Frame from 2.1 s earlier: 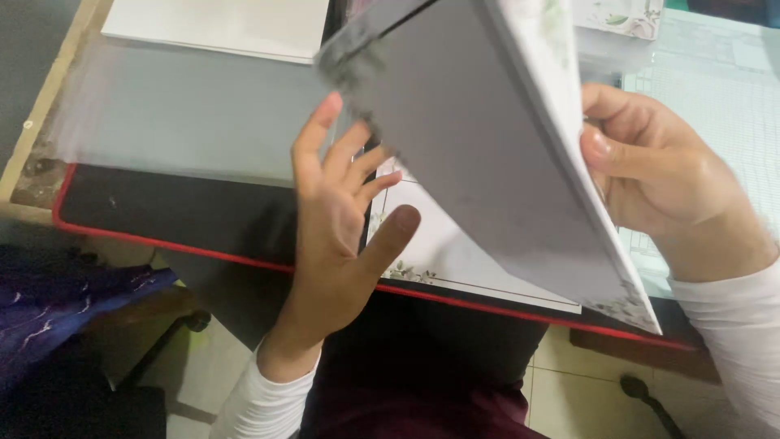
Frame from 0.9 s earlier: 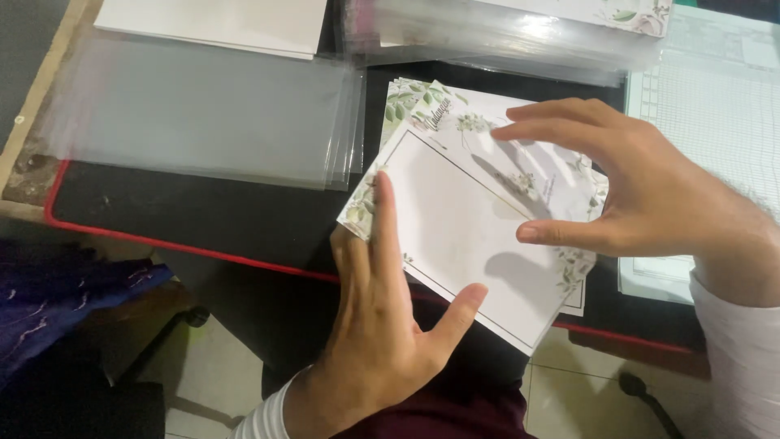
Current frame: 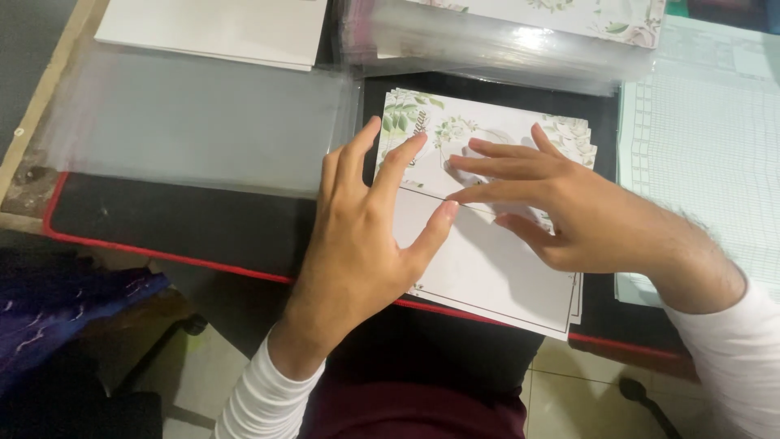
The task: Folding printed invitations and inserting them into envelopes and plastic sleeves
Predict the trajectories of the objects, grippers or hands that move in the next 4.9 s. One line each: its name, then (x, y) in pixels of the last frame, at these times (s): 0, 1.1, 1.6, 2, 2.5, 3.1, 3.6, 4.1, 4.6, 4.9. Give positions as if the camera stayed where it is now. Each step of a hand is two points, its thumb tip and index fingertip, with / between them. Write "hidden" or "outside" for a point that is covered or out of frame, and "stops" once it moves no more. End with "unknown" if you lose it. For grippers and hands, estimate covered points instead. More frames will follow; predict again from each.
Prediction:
floral invitation card: (481, 210) (481, 206) (477, 205) (477, 205) (481, 207) (490, 209) (491, 209) (499, 206) (482, 205) (456, 183)
stack of unfolded floral invitations: (575, 299) (575, 299) (575, 299) (575, 299) (575, 299) (488, 212) (489, 212) (497, 210) (481, 208) (458, 190)
left hand: (450, 209)/(420, 139) (436, 203)/(403, 125) (423, 167)/(383, 84) (419, 150)/(384, 73) (427, 275)/(380, 183) (443, 297)/(400, 202) (439, 296)/(402, 218) (439, 291)/(399, 219) (411, 192)/(370, 126) (389, 176)/(355, 128)
right hand: (499, 219)/(449, 193) (578, 134)/(568, 110) (618, 108)/(591, 126) (617, 106)/(589, 120) (574, 133)/(580, 126) (570, 137)/(581, 132) (571, 141)/(591, 133) (572, 151)/(577, 148) (565, 126)/(552, 115) (530, 148)/(531, 101)

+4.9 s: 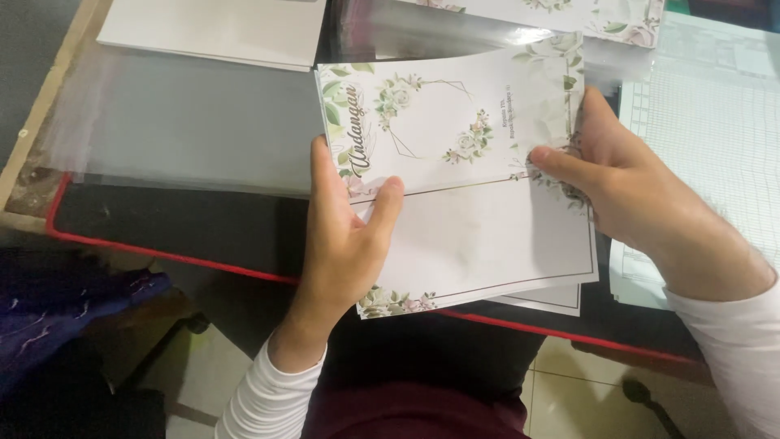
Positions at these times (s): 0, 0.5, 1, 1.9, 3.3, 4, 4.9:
floral invitation card: (461, 183) (488, 229) (489, 210) (487, 203) stops
stack of unfolded floral invitations: (463, 189) (488, 232) (489, 213) stops
left hand: (395, 175)/(360, 128) (425, 210)/(403, 165) (414, 245)/(399, 187) (436, 293)/(422, 223) (434, 288)/(416, 239) (485, 284)/(477, 204) (487, 280)/(440, 179)
right hand: (535, 147)/(536, 100) (572, 185)/(574, 132) (568, 174)/(564, 125) (570, 166)/(561, 119) (490, 245)/(460, 189) (496, 245)/(481, 204) (571, 229)/(592, 243)

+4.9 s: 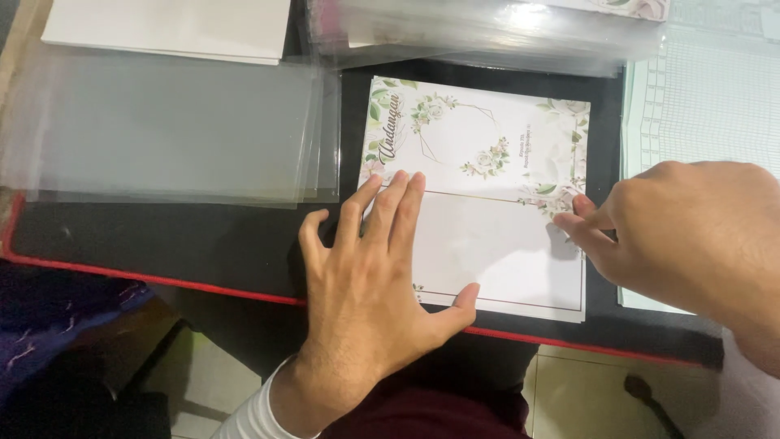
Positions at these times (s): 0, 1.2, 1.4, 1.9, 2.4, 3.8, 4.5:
floral invitation card with blue inner corners: (585, 7) (585, 7) outside outside (501, 89) (639, 28) (623, 31)
clear plastic sleeve: hidden outside outside outside (487, 86) (598, 31) (591, 27)
left hand: (476, 284)/(421, 175) (485, 49)/outside (467, 36)/outside outside outside outside (465, 35)/(440, 55)
right hand: (570, 221)/(594, 234) (495, 228)/(521, 216) (494, 219)/(529, 209) (563, 135)/(535, 97) (685, 69)/outside outside outside

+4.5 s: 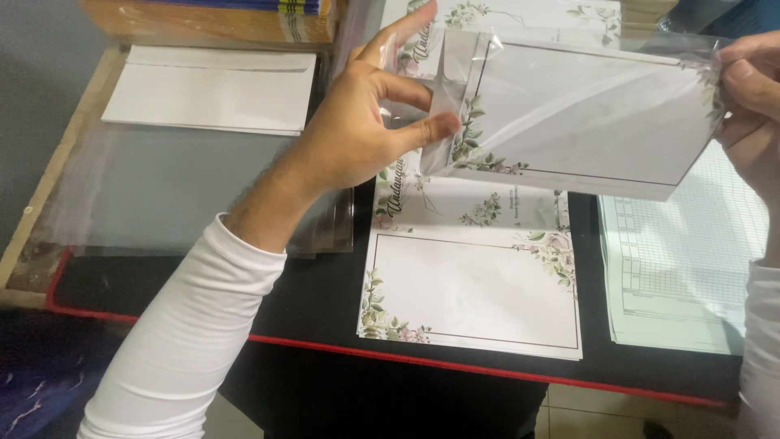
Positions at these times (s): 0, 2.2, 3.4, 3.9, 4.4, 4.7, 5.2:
floral invitation card with blue inner corners: (585, 112) (488, 245) (488, 245) (488, 245) (488, 245) (487, 238) (496, 240)
white envelope: (448, 110) (462, 279) stops
clear plastic sleeve: (561, 107) (595, 113) (207, 193) (192, 177) stops
left hand: (462, 121)/(442, 133) (485, 132)/(473, 110) (50, 201)/(63, 194) (96, 197)/(78, 169) (231, 215)/(205, 188) (379, 193)/(352, 177) (439, 142)/(423, 133)

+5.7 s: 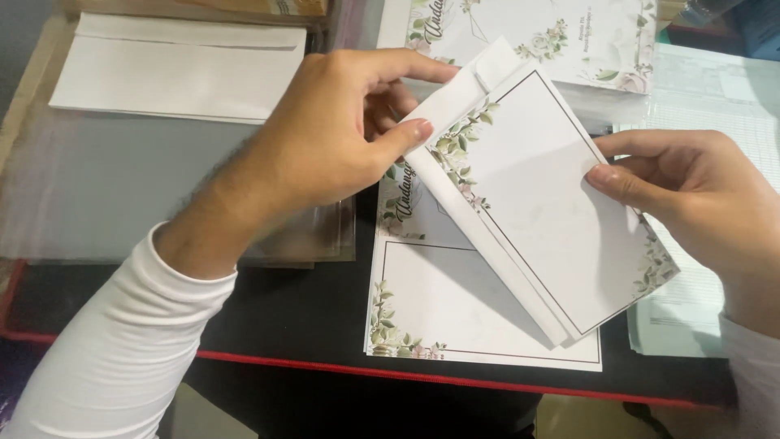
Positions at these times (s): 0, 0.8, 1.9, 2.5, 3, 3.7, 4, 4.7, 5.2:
floral invitation card with blue inner corners: (551, 201) (537, 187) (532, 214) (572, 213) (439, 175) (470, 169) (523, 168) (615, 215) (618, 255)
white envelope: (494, 232) (529, 387) (529, 387) (529, 387) (529, 387) (529, 387) (529, 387) (529, 387) (472, 293)
left hand: (432, 130)/(457, 82) (477, 162)/(469, 100) (423, 154)/(495, 86) (475, 162)/(489, 125) (341, 41)/(497, 26) (373, 138)/(363, 154) (365, 88)/(486, 63) (509, 384)/(517, 329) (464, 239)/(425, 166)
right hand: (594, 175)/(574, 162) (576, 203)/(544, 177) (623, 207)/(582, 202) (663, 197)/(635, 155) (653, 245)/(561, 133) (589, 187)/(580, 105) (628, 157)/(618, 144) (657, 169)/(654, 138) (632, 160)/(626, 176)

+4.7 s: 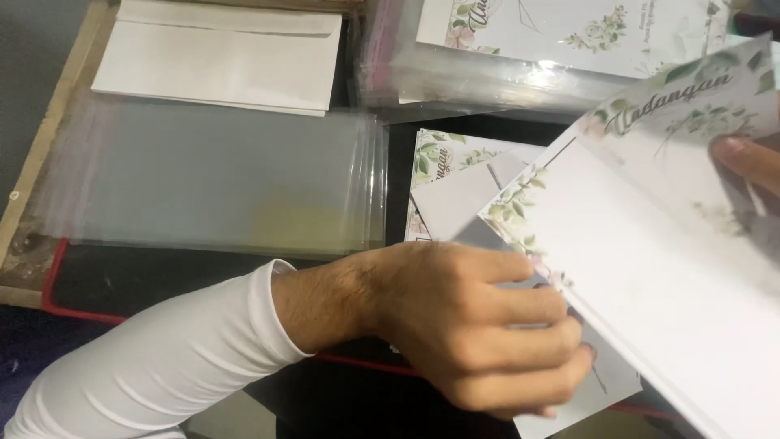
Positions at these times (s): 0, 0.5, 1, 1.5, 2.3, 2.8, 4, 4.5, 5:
floral invitation card with blue inner corners: (664, 226) (667, 270) (663, 262) (658, 256) (539, 283) (523, 277) (522, 254) stops
white envelope: (487, 226) (506, 302) (501, 294) (497, 278) (347, 269) (341, 230) stops
left hand: (564, 417)/(568, 352) (500, 244)/(463, 166) (486, 239)/(461, 149) (474, 159)/(471, 159) (472, 223)/(472, 150) (439, 214)/(452, 138) (450, 309)/(495, 223) (454, 335)/(515, 196) (452, 338)/(513, 192)
right hand: (717, 178)/(715, 144) (691, 168)/(681, 185) (684, 159)/(688, 182) (673, 163)/(680, 158) (520, 200)/(517, 139) (507, 302)/(492, 181) (507, 278)/(501, 180) (511, 285)/(510, 168) (495, 325)/(510, 166)

